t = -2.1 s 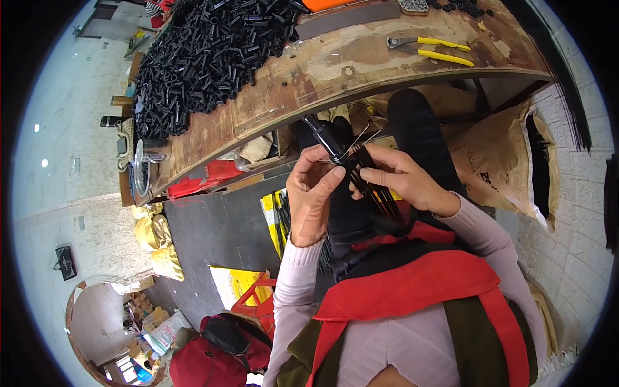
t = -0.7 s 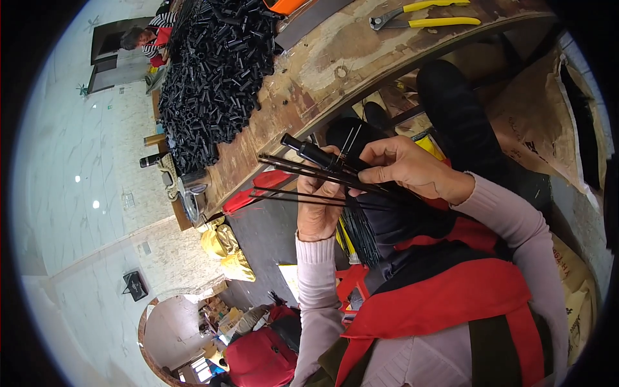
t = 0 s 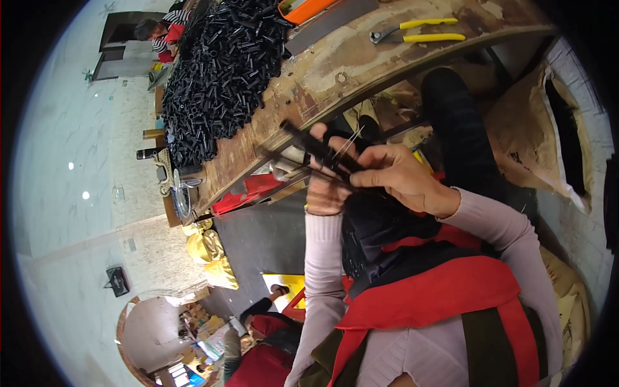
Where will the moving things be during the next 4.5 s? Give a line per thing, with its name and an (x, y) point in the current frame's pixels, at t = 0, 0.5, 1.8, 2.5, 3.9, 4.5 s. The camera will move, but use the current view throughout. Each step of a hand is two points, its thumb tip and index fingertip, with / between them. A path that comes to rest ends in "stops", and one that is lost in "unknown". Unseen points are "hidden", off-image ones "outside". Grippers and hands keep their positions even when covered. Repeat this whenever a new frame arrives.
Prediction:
black umbrella rib bundle with plastic runner: (339, 171) (333, 161) (336, 155) (335, 160) (336, 167) (340, 161)
left hand: (326, 162)/(318, 122) (341, 157)/(329, 152) (339, 151)/(337, 143) (351, 154)/(344, 143) (352, 161)/(351, 148) (356, 156)/(356, 150)
right hand: (353, 182)/(351, 176) (351, 168)/(348, 157) (355, 153)/(351, 144) (363, 160)/(362, 156) (359, 169)/(362, 165) (366, 160)/(348, 158)

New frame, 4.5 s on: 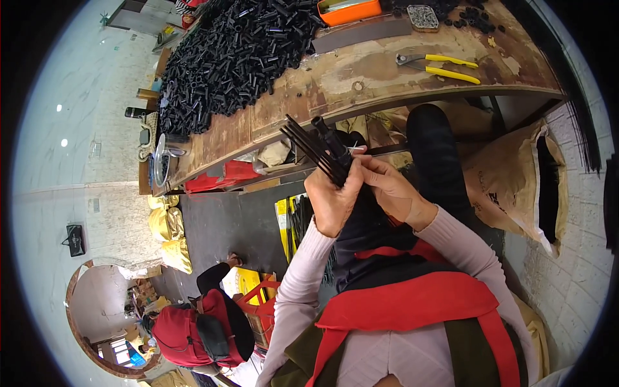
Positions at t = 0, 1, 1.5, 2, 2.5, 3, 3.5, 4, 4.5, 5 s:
black umbrella rib bundle with plastic runner: (339, 163) (377, 159) (354, 165) (355, 196) (359, 188) (362, 200) (361, 194) (354, 184) (354, 180) (352, 189)
yellow-handled pliers: (433, 65) (429, 62) (443, 145) (412, 206) (413, 202) (420, 214) (416, 226) (413, 195) (407, 182) (399, 215)
left hand: (356, 162)/(356, 156) (390, 165)/(392, 149) (376, 168)/(378, 165) (375, 206)/(385, 176) (380, 198)/(388, 167) (385, 212)/(394, 176) (377, 205)/(395, 177) (373, 194)/(391, 167) (370, 190)/(387, 167) (366, 200)/(379, 189)
right hand: (363, 167)/(346, 162) (438, 87)/(438, 59) (433, 155)/(436, 161) (432, 208)/(407, 182) (435, 201)/(408, 171) (432, 236)/(420, 199) (429, 258)/(425, 233) (438, 218)/(434, 183) (430, 192)/(426, 161) (405, 215)/(405, 215)

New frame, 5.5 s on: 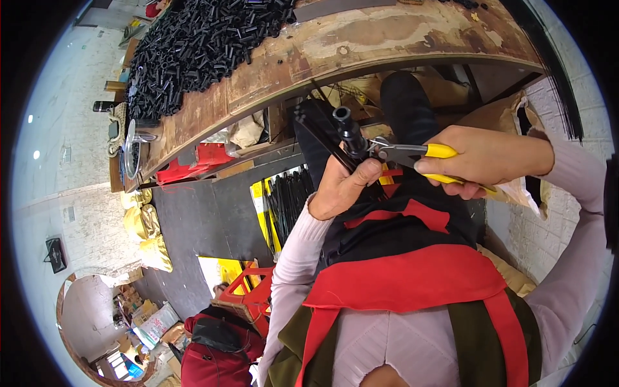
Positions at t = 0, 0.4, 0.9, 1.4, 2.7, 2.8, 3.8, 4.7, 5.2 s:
black umbrella rib bundle with plastic runner: (355, 155) (358, 143) (340, 137) (344, 134) (356, 144) (356, 144) (352, 142) (357, 130) (358, 137)
yellow-handled pliers: (426, 161) (425, 146) (407, 135) (409, 136) (421, 143) (420, 144) (409, 141) (413, 127) (416, 139)
left hand: (378, 166)/(381, 155) (384, 153)/(374, 145) (357, 138)/(356, 131) (365, 136)/(367, 144) (375, 147)/(375, 149) (376, 147)/(375, 148) (375, 145)/(376, 147) (376, 136)/(375, 138) (377, 140)/(373, 146)
right hand: (418, 171)/(443, 185) (420, 158)/(446, 162) (422, 148)/(394, 124) (431, 138)/(402, 108) (429, 156)/(400, 127) (428, 156)/(401, 126) (424, 150)/(393, 120) (424, 151)/(418, 113) (422, 161)/(418, 124)

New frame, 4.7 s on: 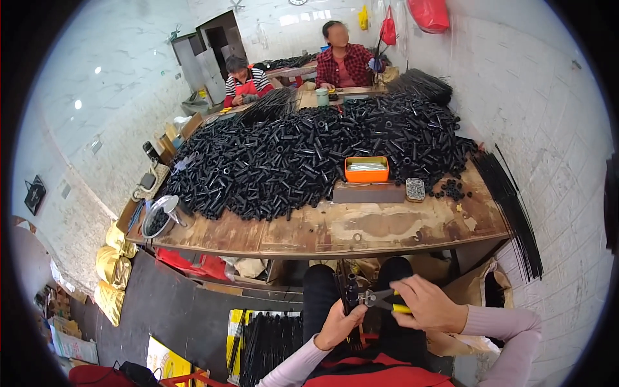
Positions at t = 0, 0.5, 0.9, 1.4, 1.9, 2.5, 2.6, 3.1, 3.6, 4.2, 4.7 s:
black umbrella rib bundle with plastic runner: (351, 298) (351, 303) (347, 292) (348, 306) (345, 310) (342, 311) (342, 313) (341, 311) (340, 308) (357, 273) (360, 271)
yellow-handled pliers: (391, 301) (391, 309) (387, 305) (390, 315) (389, 315) (382, 326) (384, 328) (385, 325) (378, 321) (419, 212) (412, 188)
left hand: (364, 304)/(363, 305) (364, 307)/(359, 310) (364, 297)/(366, 280) (368, 316)/(375, 300) (365, 317)/(367, 303) (358, 325)/(348, 316) (359, 326)/(349, 316) (349, 326)/(354, 315) (347, 321)/(352, 309) (358, 269)/(368, 268) (361, 267)/(373, 274)
right hand: (395, 316)/(396, 292) (393, 323)/(395, 299) (393, 318)/(390, 299) (395, 329)/(391, 307) (397, 328)/(394, 306) (384, 330)/(378, 333) (387, 330)/(382, 334) (387, 328)/(387, 338) (376, 326)/(380, 336) (422, 221)/(421, 212) (419, 192)/(417, 189)

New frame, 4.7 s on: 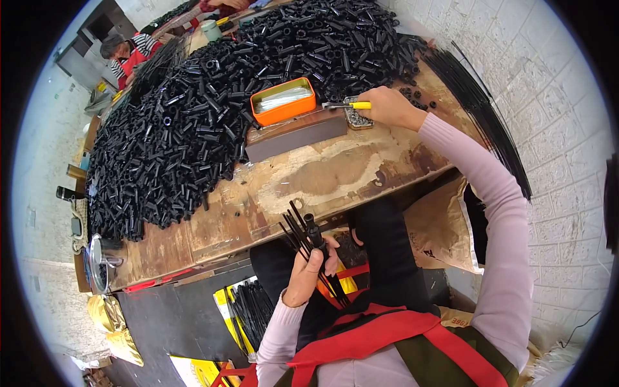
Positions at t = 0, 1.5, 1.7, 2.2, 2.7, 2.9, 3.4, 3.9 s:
black umbrella rib bundle with plastic runner: (316, 252) (330, 314) (332, 313) (319, 316) (317, 316) (315, 314) (311, 313) (310, 316)
yellow-handled pliers: (354, 105) (389, 298) (388, 298) (369, 314) (371, 311) (368, 313) (360, 316) (357, 313)
left hand: (316, 251)/(335, 245) (323, 321)/(339, 274) (326, 322)/(337, 270) (315, 323)/(330, 275) (310, 324)/(328, 274) (313, 320)/(325, 277) (305, 321)/(319, 272) (300, 320)/(323, 274)
right hand: (365, 110)/(361, 105) (354, 310)/(351, 300) (354, 308)/(351, 299) (342, 309)/(340, 305) (339, 308)/(338, 305) (335, 310)/(336, 304) (331, 310)/(331, 303) (328, 308)/(327, 299)

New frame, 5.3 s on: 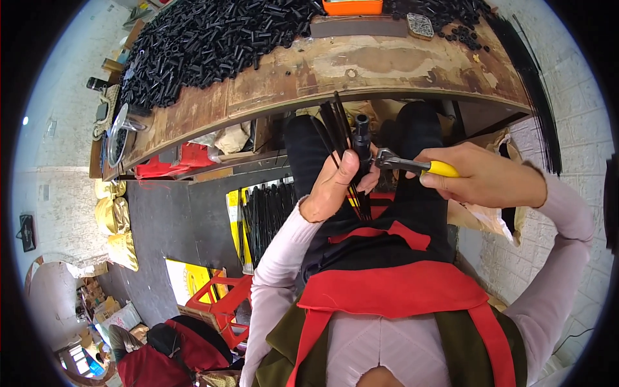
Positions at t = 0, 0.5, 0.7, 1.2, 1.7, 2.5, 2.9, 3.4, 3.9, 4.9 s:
black umbrella rib bundle with plastic runner: (358, 163) (304, 138) (256, 140) (425, 138) (365, 181) (386, 176) (388, 183) (402, 177) (411, 152) (395, 182)
yellow-handled pliers: (422, 166) (418, 76) (429, 70) stops
small black plastic ring cap: hidden hidden hidden hidden hidden hidden hidden (518, 50) (490, 50) (433, 146)
left hand: (348, 151)/(380, 157) (267, 102)/(288, 92) (175, 138)/(201, 114) (340, 142)/(360, 134) (356, 165)/(363, 149) (386, 169)/(381, 165) (380, 177)/(385, 167) (392, 176)/(390, 165) (414, 151)/(406, 143) (410, 173)/(419, 146)
right hand: (427, 181)/(423, 179) (412, 96)/(417, 72) (400, 174)/(389, 160) (513, 154)/(523, 129) (371, 173)/(370, 161) (395, 170)/(403, 153) (398, 182)/(399, 158) (412, 173)/(413, 156) (488, 53)/(487, 46) (435, 137)/(429, 129)

